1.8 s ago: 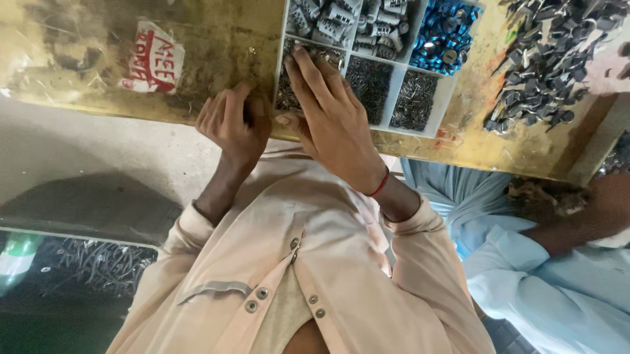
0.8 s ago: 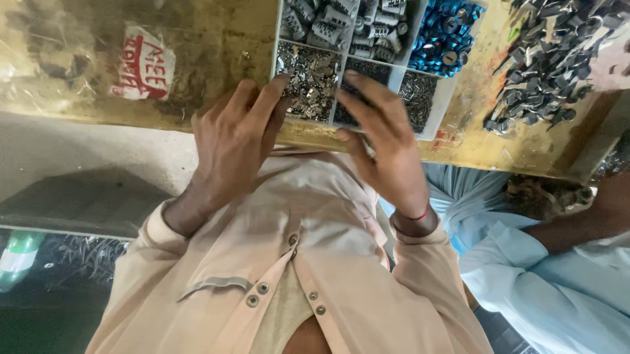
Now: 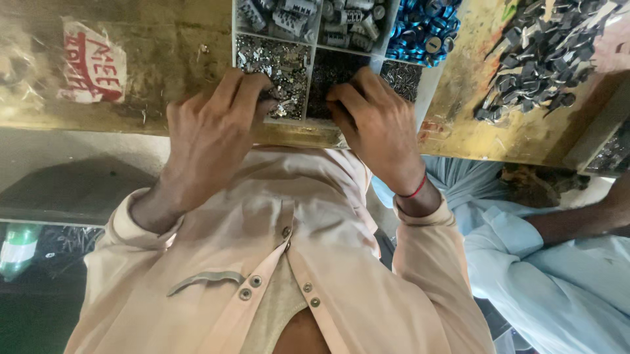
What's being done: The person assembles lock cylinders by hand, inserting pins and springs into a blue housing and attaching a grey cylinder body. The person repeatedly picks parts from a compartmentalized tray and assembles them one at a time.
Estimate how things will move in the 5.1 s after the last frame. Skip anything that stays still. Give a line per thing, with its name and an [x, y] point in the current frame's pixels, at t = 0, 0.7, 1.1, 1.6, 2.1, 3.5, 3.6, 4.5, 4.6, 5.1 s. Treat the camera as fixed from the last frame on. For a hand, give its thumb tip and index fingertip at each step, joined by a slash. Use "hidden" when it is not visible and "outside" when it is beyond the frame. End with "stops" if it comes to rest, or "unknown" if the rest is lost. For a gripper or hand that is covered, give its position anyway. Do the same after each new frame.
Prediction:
small silver lock wafer: hidden [258, 100] [269, 108] [272, 118] [342, 111] [342, 130] [345, 131] [355, 132] [353, 133] [338, 130]
left hand: [269, 101]/[258, 91] [252, 105]/[251, 95] [259, 111]/[263, 99] [269, 116]/[270, 107] [332, 118]/[335, 100] [334, 131]/[339, 122] [336, 132]/[341, 123] [345, 133]/[350, 124] [342, 134]/[345, 124] [332, 137]/[336, 129]
right hand: [334, 106]/[337, 97] [345, 100]/[348, 93] [331, 106]/[335, 96] [347, 98]/[349, 94] [367, 112]/[365, 114] [396, 109]/[401, 104] [402, 103]/[407, 99] [358, 139]/[368, 134] [356, 137]/[368, 132] [340, 137]/[348, 123]

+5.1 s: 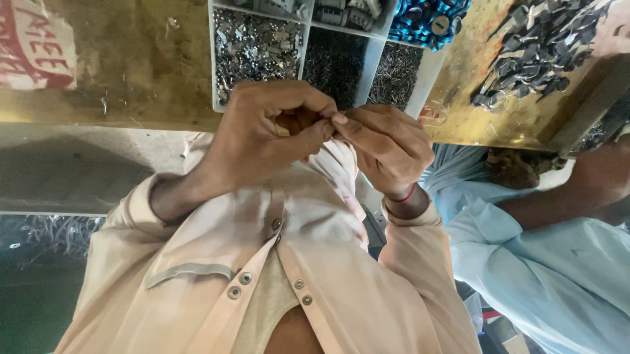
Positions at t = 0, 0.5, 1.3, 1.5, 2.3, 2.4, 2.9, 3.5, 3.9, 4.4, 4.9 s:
small silver lock wafer: [332, 120] [328, 117] [333, 102] hidden hidden hidden hidden hidden hidden hidden hidden
blue lock cap: hidden hidden hidden hidden [462, 13] [458, 35] [396, 93] [348, 109] [332, 112] [330, 109] [336, 111]
left hand: [325, 127]/[330, 118] [318, 117]/[325, 112] [332, 103]/[320, 103] [331, 108]/[327, 96] [331, 121]/[340, 115] [331, 121]/[339, 114] [325, 119]/[339, 110] [329, 135]/[343, 115] [321, 115]/[331, 90] [318, 107]/[329, 89] [322, 110]/[334, 91]

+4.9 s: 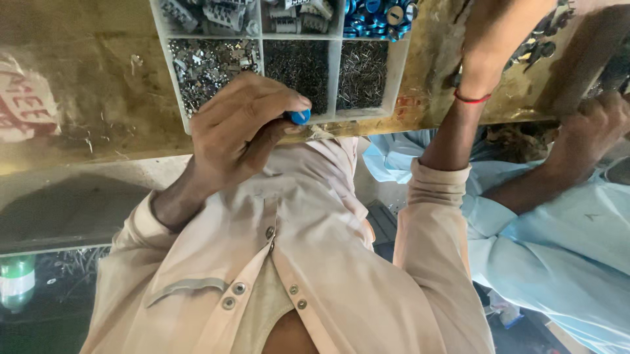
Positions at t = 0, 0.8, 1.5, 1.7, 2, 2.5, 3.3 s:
grey lock cylinder body: hidden hidden hidden [447, 51] [430, 13] stops
blue lock cap: [300, 116] [309, 118] [320, 136] [453, 69] [442, 54] [423, 29] [423, 29]
black-headed key: hidden hidden hidden [454, 81] [423, 55] stops
left hand: [293, 116]/[296, 97] [298, 118]/[308, 98] [306, 143]/[320, 116] [308, 115]/[285, 61] [240, 105]/[226, 97] [231, 109]/[233, 97] [233, 99]/[234, 87]

